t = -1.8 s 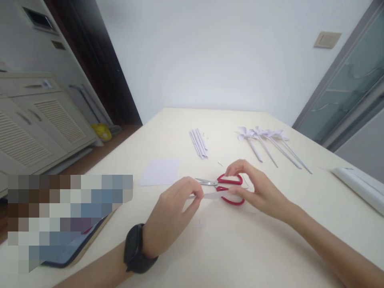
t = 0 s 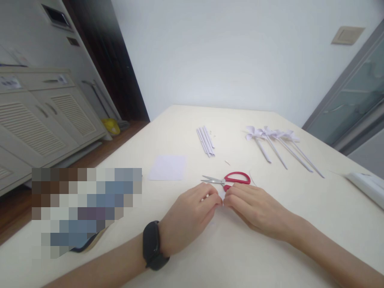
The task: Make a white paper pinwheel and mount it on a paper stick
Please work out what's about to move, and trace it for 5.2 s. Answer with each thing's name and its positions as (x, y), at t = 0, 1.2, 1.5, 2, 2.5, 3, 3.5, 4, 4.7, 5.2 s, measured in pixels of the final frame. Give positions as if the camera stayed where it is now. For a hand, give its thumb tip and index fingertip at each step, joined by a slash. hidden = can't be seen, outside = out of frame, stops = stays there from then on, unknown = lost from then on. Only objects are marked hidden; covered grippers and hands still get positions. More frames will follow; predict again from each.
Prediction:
red-handled scissors: (228, 182) (232, 186) (233, 188) (237, 191) (240, 197) (239, 200) (239, 201) (239, 201) stops
white paper folded into a triangle: (223, 200) (218, 197) (208, 193) (201, 183) (198, 184) (198, 190) stops
left hand: (214, 204)/(221, 208) (219, 201)/(226, 188) (217, 198)/(219, 192) (208, 182)/(212, 176) (207, 181)/(208, 172) (205, 185)/(207, 182) (207, 186)/(205, 192) stops
right hand: (234, 205)/(232, 211) (240, 191)/(236, 186) (241, 193)/(237, 187) (240, 202)/(235, 194) (237, 199)/(236, 206) (234, 204)/(235, 208) (234, 209)/(232, 208) (232, 210)/(234, 211) (231, 207)/(235, 212) (229, 210)/(236, 215)

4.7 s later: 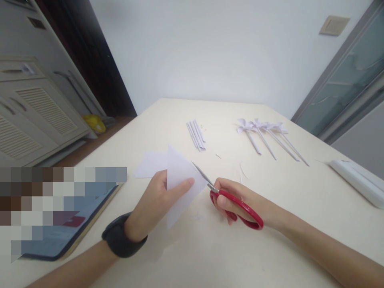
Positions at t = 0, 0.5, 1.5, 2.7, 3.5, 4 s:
left hand: (195, 178)/(194, 183) (194, 179)/(193, 185) (191, 180)/(195, 176) (189, 181)/(193, 179) (192, 179)/(192, 182) (191, 174)/(196, 168)

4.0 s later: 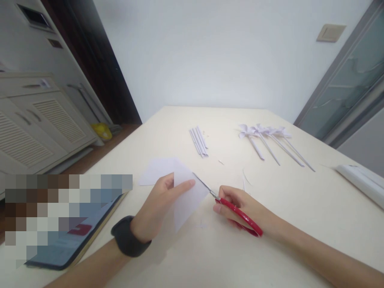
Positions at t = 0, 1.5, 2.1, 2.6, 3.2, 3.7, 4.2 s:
red-handled scissors: (224, 203) (227, 209) stops
white paper folded into a triangle: (187, 192) (187, 197) (191, 206) stops
left hand: (195, 182)/(200, 176) (197, 185)/(200, 183) (203, 190)/(207, 189) (204, 192)/(210, 185) (205, 191)/(209, 188) (199, 183)/(205, 184) (201, 185)/(206, 188)
right hand: (215, 211)/(228, 209) (227, 226)/(224, 220) (217, 222)/(226, 219) (217, 221)/(228, 221) (217, 218)/(227, 220) (216, 215)/(228, 219) (218, 211)/(227, 217)

